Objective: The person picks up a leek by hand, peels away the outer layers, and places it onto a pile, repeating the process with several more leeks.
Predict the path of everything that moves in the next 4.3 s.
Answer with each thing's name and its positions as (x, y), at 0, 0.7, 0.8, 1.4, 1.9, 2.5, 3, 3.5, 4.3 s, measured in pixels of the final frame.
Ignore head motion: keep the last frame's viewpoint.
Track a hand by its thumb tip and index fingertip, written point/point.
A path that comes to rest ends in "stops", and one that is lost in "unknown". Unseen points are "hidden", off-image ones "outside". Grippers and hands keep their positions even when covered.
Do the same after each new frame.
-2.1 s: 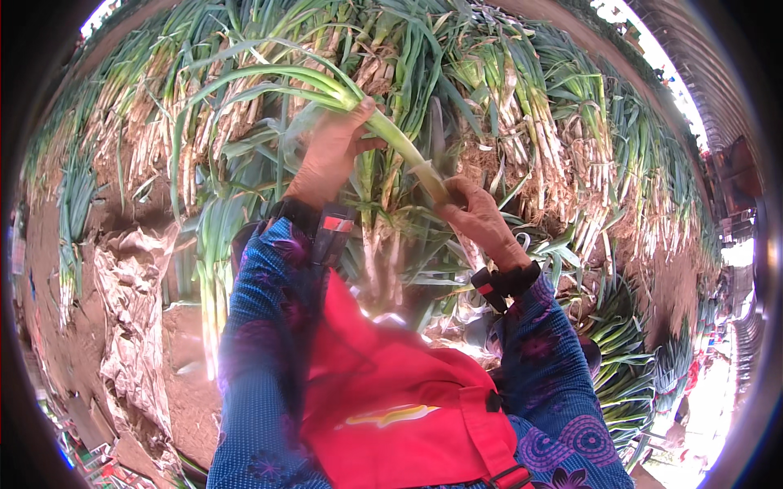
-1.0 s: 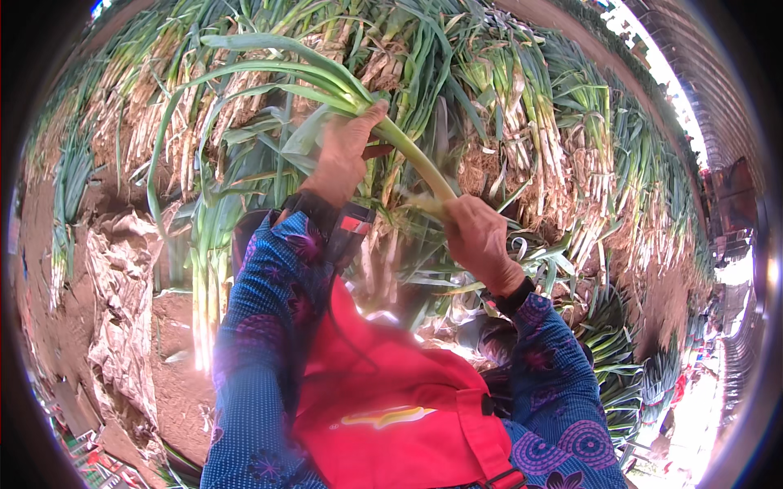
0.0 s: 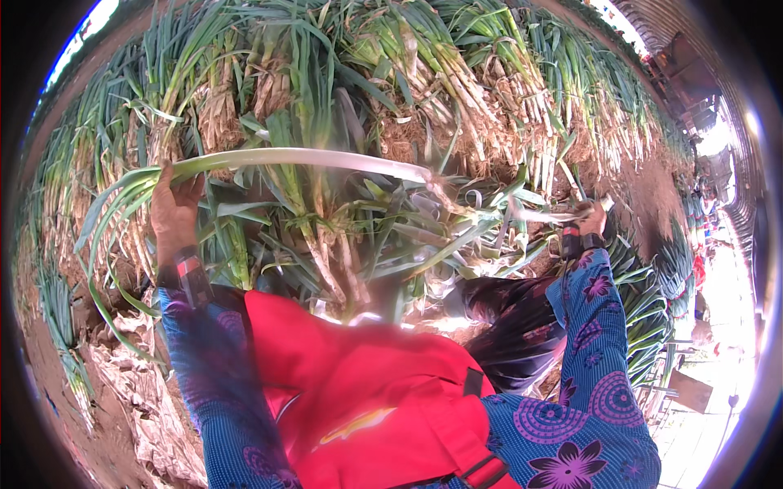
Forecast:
long leek with slender green leaves: (239, 158) (253, 159) (259, 170) (263, 164) (248, 188) (251, 207) (247, 210) (235, 212) (215, 198)
left hand: (167, 163)/(172, 166) (199, 151)/(206, 150) (208, 156)/(215, 155) (220, 150)/(224, 151) (186, 154)/(197, 150) (180, 160)/(192, 159) (171, 155)/(192, 156) (157, 154)/(185, 149) (144, 146)/(165, 142)
right hand: (581, 195)/(576, 198) (416, 208)/(426, 205) (418, 216)/(421, 216) (417, 217)/(421, 214) (438, 234)/(432, 214) (411, 258)/(400, 246) (413, 281)/(402, 266) (412, 293)/(394, 278) (430, 299)/(412, 295)

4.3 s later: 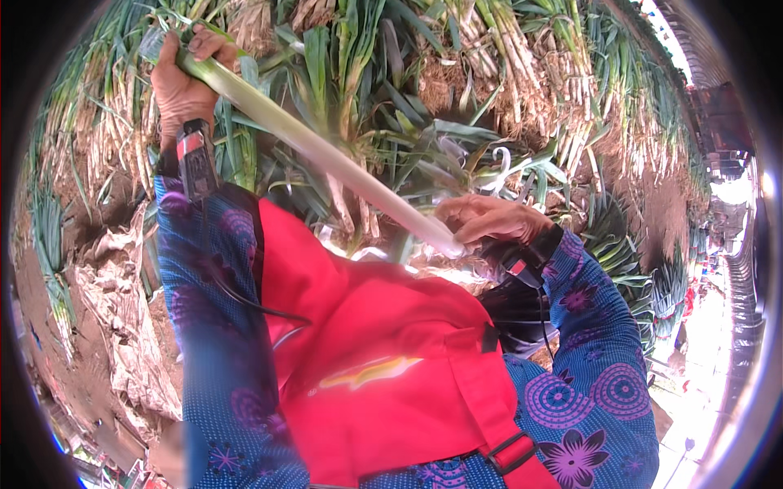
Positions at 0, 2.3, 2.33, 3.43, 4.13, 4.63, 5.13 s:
long leek with slender green leaves: (242, 95) (401, 70) (421, 67) (655, 295) hidden hidden hidden
small leek leaf scrap: hidden hidden hidden hidden (312, 46) (301, 26) (263, 37)
left hand: (174, 32)/(200, 28) (370, 54)/(379, 69) (382, 66)/(390, 79) (304, 166)/(307, 158) (288, 53)/(291, 53) (286, 27)/(289, 24) (270, 33)/(275, 33)
right hand: (461, 246)/(439, 238) (487, 129)/(478, 140) (500, 127)/(490, 141) (658, 321)/(652, 325) (595, 154)/(590, 158) (356, 138)/(350, 140) (316, 158)/(327, 158)

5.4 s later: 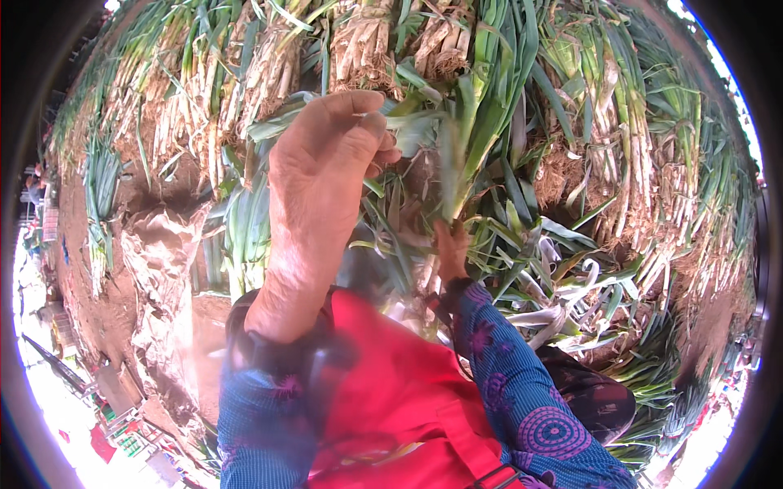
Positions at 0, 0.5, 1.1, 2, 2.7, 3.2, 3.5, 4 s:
thick leek with a yellow leaf: (450, 196) (521, 234) (554, 292) (529, 282) (534, 273) (491, 183) (454, 141) (493, 191)
long green outer leek leaf: hidden hidden (620, 189) (599, 193) (613, 172) (547, 122) (568, 284) hidden
left hand: (375, 116)/(383, 104) (476, 183)/(481, 177) (578, 250)/(574, 232) (561, 232)/(559, 209) (547, 241)/(561, 194) (466, 92)/(475, 76) (424, 83)/(428, 76) (492, 129)/(482, 116)
right hand: (442, 223)/(442, 224) (529, 245)/(508, 240) (560, 299)/(535, 278) (551, 256)/(529, 232) (519, 255)/(494, 261) (556, 273)/(552, 271) (575, 293)/(580, 288) (505, 256)/(504, 238)

